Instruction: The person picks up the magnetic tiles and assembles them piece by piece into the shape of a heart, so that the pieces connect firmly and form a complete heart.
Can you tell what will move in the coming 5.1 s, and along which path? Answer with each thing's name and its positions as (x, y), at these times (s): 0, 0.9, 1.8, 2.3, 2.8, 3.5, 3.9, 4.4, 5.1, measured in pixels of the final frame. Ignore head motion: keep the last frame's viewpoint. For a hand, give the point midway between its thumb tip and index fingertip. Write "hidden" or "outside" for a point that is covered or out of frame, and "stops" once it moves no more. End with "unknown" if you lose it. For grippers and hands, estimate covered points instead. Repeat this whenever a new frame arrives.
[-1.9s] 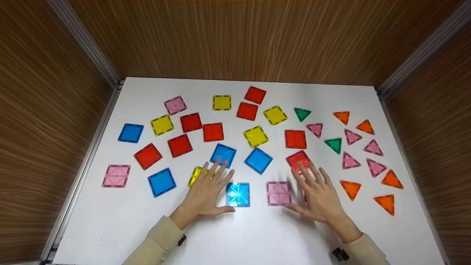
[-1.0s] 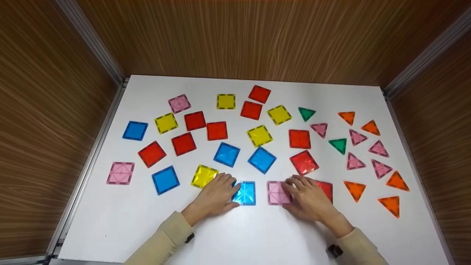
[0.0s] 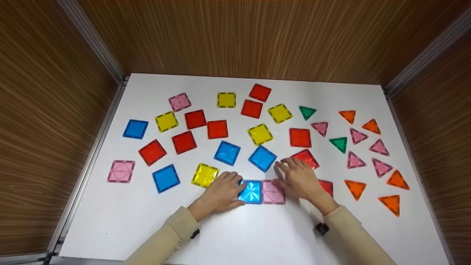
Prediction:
blue square magnetic tile: (263, 158) (256, 163) (251, 169) stops
red square magnetic tile: (305, 161) (305, 161) (302, 161) (301, 161) (282, 165) (273, 170) stops
right hand: (277, 171) (264, 162) (293, 160) (303, 162) (283, 167) (277, 168) (295, 147) (295, 138) (296, 143)

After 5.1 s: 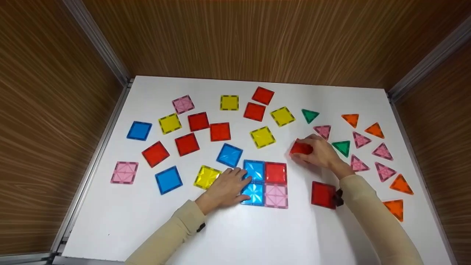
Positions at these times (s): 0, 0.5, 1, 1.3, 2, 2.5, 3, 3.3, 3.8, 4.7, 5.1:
blue square magnetic tile: (253, 194) (253, 194) (253, 194) (253, 195) (252, 195) (259, 203) (268, 209) (267, 209) (277, 212) stops
pink square magnetic tile: (276, 196) (276, 196) (276, 196) (276, 196) (276, 196) (281, 196) (285, 193) (285, 193) (283, 189) stops
blue square magnetic tile: (254, 172) (254, 172) (254, 172) (254, 172) (253, 172) (252, 179) (253, 189) (253, 189) (255, 203) stops
red square magnetic tile: (276, 173) (276, 173) (276, 173) (276, 173) (276, 173) (272, 174) (268, 175) (268, 175) (262, 180) stops
red square magnetic tile: (301, 149) (300, 159) (292, 169) (289, 170) (290, 170) (285, 166) (277, 164) (277, 164) (267, 164) stops
right hand: (299, 147) (300, 149) (297, 158) (295, 158) (296, 166) (293, 164) (287, 161) (290, 164) (281, 160) (290, 171) (316, 191)

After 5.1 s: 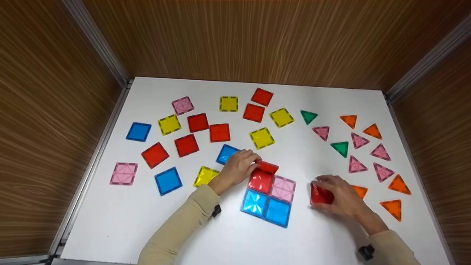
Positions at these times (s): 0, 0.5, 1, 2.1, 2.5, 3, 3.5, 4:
pink square magnetic tile: (283, 189) (283, 189) (283, 189) (278, 184) (274, 180) stops
red square magnetic tile: (266, 167) (266, 167) (267, 167) (259, 165) (252, 164) stops
red square magnetic tile: (322, 194) (319, 187) (295, 170) (281, 168) (274, 164) stops
yellow square magnetic tile: (282, 118) (282, 118) (282, 118) (282, 118) (282, 118) (282, 118) (281, 117) (291, 132)
left hand: (264, 161) (265, 161) (265, 162) (256, 160) (250, 161) stops
right hand: (315, 192) (315, 187) (294, 165) (283, 163) (279, 155) (286, 123) (282, 119) (294, 134)

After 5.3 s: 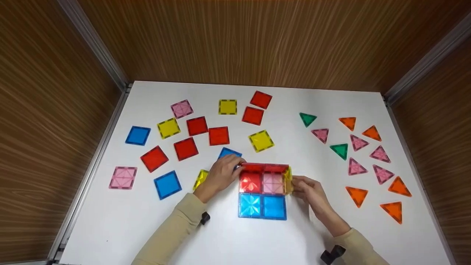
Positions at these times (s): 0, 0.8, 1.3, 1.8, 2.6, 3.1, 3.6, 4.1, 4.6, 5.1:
blue square magnetic tile: (274, 207) (274, 207) (274, 207) (274, 207) (274, 207) (274, 207) (274, 207) (276, 197) (279, 186) (279, 185)
pink square magnetic tile: (273, 183) (273, 183) (273, 183) (273, 183) (273, 183) (273, 183) (274, 183) (274, 174) (276, 164) (277, 164)
blue square magnetic tile: (250, 205) (250, 205) (250, 205) (250, 205) (250, 205) (250, 205) (250, 206) (252, 195) (257, 186) (256, 185)
red square magnetic tile: (251, 183) (251, 183) (251, 183) (251, 183) (251, 183) (251, 183) (251, 183) (252, 173) (255, 164) (255, 164)
red square magnetic tile: (252, 167) (253, 167) (252, 168) (252, 167) (252, 168) (252, 168) (252, 168) (254, 159) (256, 150) (256, 149)
red square magnetic tile: (275, 168) (275, 168) (275, 168) (275, 168) (275, 168) (275, 168) (276, 168) (277, 159) (278, 150) (279, 149)
yellow square magnetic tile: (288, 180) (288, 180) (288, 180) (288, 180) (288, 180) (288, 180) (288, 180) (289, 170) (291, 159) (291, 158)
yellow square magnetic tile: (261, 141) (261, 141) (261, 141) (271, 140) (285, 142) (296, 151) (306, 162) (310, 177) (299, 183) (295, 181)
left hand: (250, 164) (250, 164) (250, 164) (250, 164) (247, 166) (251, 183) (264, 199) (266, 188) (269, 179) (270, 178)
right hand: (297, 176) (294, 156) (275, 147) (280, 149) (283, 145) (295, 152) (307, 156) (314, 165) (305, 173) (301, 173)

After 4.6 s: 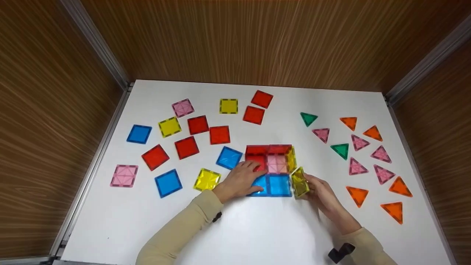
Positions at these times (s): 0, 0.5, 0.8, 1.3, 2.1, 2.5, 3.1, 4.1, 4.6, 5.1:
blue square magnetic tile: (280, 185) (279, 184) (282, 186) (285, 188) (284, 181) (278, 172) (276, 169) (273, 166) stops
pink square magnetic tile: (277, 163) (277, 163) (276, 164) (275, 168) (268, 166) (258, 165) (255, 164) stops
blue square magnetic tile: (257, 185) (257, 184) (259, 189) (264, 196) (269, 197) (273, 193) (273, 190) stops
red square magnetic tile: (255, 163) (256, 163) (256, 166) (255, 175) (254, 181) (252, 186) stops
red square magnetic tile: (257, 149) (257, 148) (255, 152) (252, 160) (254, 161) (245, 172) (241, 175) (240, 182) stops
red square magnetic tile: (279, 149) (279, 148) (277, 150) (273, 152) (266, 151) (251, 153) (247, 153) (242, 157) stops
yellow square magnetic tile: (291, 158) (292, 158) (291, 158) (288, 158) (278, 154) (262, 150) (259, 149) (254, 150) stops
yellow square magnetic tile: (300, 183) (296, 180) (297, 180) (298, 179) (294, 169) (281, 156) (280, 153) (275, 151) stops
red square magnetic tile: (254, 115) (254, 115) (254, 115) (254, 115) (254, 115) (254, 115) (254, 115) (254, 115) (261, 115) (286, 128)
left hand: (270, 178) (270, 178) (272, 180) (275, 177) (260, 161) (252, 168) (254, 145) (250, 146) stops
right hand: (305, 173) (302, 172) (301, 171) (305, 172) (303, 165) (292, 151) (296, 148) (268, 128) (269, 130) (289, 140)

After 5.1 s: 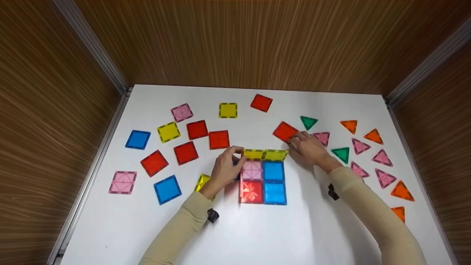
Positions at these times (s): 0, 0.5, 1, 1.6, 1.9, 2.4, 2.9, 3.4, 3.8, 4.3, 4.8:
red square magnetic tile: (286, 132) (286, 132) (301, 149) (290, 170) (288, 168) (284, 165) stops
red square magnetic tile: (261, 103) (261, 103) (261, 103) (261, 103) (261, 103) (261, 103) (261, 103) (261, 102) (274, 112) (283, 123) (296, 141)
right hand: (290, 144) (285, 133) (303, 148) (297, 163) (294, 162) (293, 150) (276, 127) (267, 120) (275, 127) (284, 127) (297, 140)

